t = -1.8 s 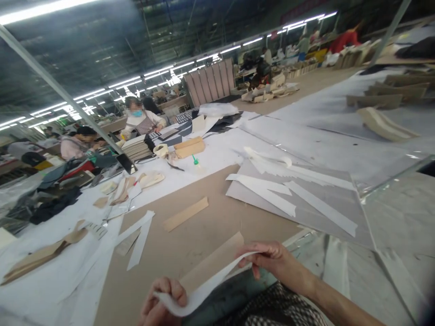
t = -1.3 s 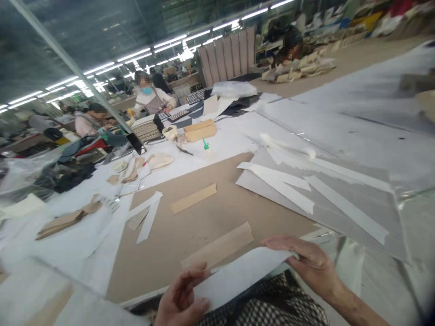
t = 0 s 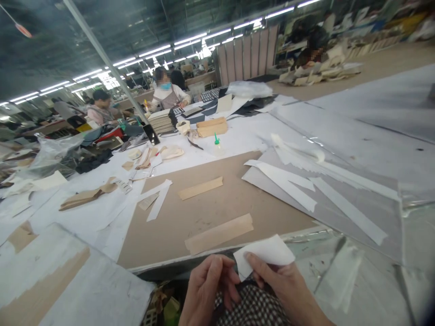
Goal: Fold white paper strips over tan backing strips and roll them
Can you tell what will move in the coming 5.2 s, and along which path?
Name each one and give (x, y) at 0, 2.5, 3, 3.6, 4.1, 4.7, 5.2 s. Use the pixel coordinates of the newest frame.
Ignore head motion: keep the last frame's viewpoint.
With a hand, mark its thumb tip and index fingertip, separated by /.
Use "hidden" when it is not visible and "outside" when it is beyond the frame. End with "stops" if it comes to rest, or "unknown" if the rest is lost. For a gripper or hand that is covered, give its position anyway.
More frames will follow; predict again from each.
white paper strip: (266, 251) hidden (217, 244) (218, 232) stops
right hand: (246, 253)/(250, 269) (253, 230)/(247, 227) (251, 232)/(253, 238) (252, 220)/(251, 220) (249, 219)/(253, 221) stops

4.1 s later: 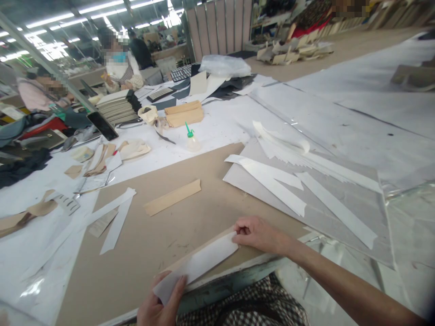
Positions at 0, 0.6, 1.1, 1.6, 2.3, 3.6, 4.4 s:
white paper strip: (197, 264) (200, 261) (200, 261) (199, 258) (203, 257) (199, 260) (200, 261)
left hand: (184, 276)/(176, 278) (182, 276)/(178, 275) (183, 274)/(178, 274) (161, 277)/(162, 284) (166, 278)/(161, 287) (168, 280)/(162, 291) (167, 279)/(161, 291)

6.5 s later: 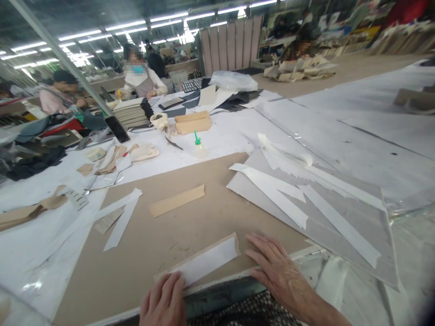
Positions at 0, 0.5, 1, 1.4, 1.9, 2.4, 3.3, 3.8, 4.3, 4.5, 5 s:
left hand: (184, 287)/(192, 274) (226, 265)/(231, 256) (228, 264)/(232, 254) (230, 264)/(233, 250) (229, 264)/(233, 250) (229, 265)/(232, 250) (234, 273)/(235, 256) (235, 272)/(236, 257) (231, 272)/(236, 261) stops
right hand: (253, 264)/(246, 250) (244, 252)/(235, 237) (248, 256)/(237, 250) (250, 251)/(237, 250) (249, 251)/(234, 248) (249, 252)/(231, 248) (250, 250)/(232, 249) (248, 251)/(234, 255) stops

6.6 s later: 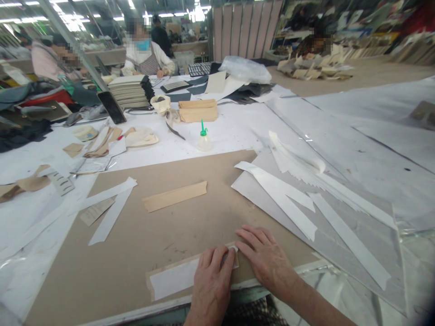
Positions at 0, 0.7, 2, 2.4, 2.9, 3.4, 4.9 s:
left hand: (228, 264)/(235, 249) (227, 265)/(236, 254) (229, 266)/(235, 253) (229, 266)/(235, 252) (228, 265)/(234, 253) (190, 267)/(195, 260) (143, 296)/(147, 291)
right hand: (246, 251)/(234, 246) (256, 259)/(237, 256) (249, 260)/(236, 251) (251, 258)/(237, 248) (252, 260)/(235, 248) (219, 278)/(209, 269) (173, 293)/(148, 293)

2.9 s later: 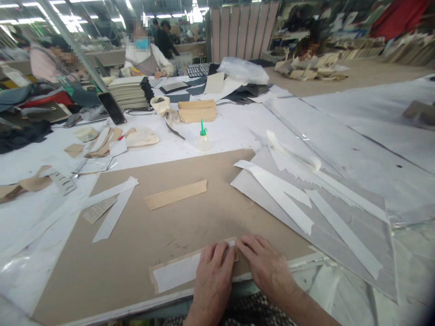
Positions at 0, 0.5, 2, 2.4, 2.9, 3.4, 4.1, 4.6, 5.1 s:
white paper strip: (194, 267) (197, 267) (198, 260) stops
tan backing strip: (194, 260) (198, 258) (198, 253) stops
left hand: (229, 258)/(235, 247) (193, 261)/(197, 254) (147, 289)/(151, 284) (144, 295)/(153, 283) (141, 299)/(155, 280) (142, 297)/(158, 277) (142, 298)/(156, 284) (137, 298)/(153, 282) (144, 293)/(157, 274)
right hand: (252, 254)/(235, 243) (221, 270)/(211, 261) (177, 285)/(153, 285) (176, 288)/(154, 287) (175, 287)/(151, 285) (177, 288)/(153, 285) (168, 298)/(156, 288) stops

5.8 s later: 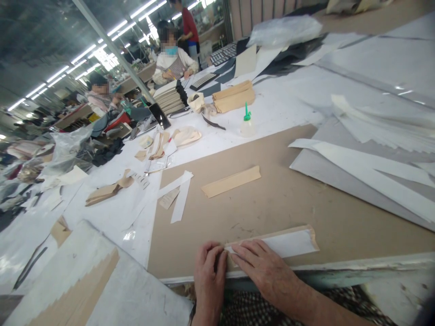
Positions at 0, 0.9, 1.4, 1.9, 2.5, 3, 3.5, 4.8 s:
white paper strip: (272, 245) (272, 246) (273, 246) (273, 247) (273, 246) (274, 248) (277, 253) (266, 256)
tan backing strip: (271, 238) (272, 239) (272, 239) (272, 239) (272, 239) (273, 240) (282, 243) (271, 247)
left hand: (222, 254)/(224, 250) (222, 256)/(224, 248) (222, 259)/(227, 253) (226, 263)/(231, 254) (226, 261)/(232, 252) (228, 266)/(233, 254) (226, 262)/(222, 248) (218, 246)/(222, 250)
right hand: (241, 271)/(229, 256) (241, 271)/(230, 256) (242, 271)/(228, 254) (241, 272)/(229, 255) (242, 271)/(229, 255) (244, 270)/(230, 255) (240, 260)/(233, 245) (234, 247)/(231, 249)

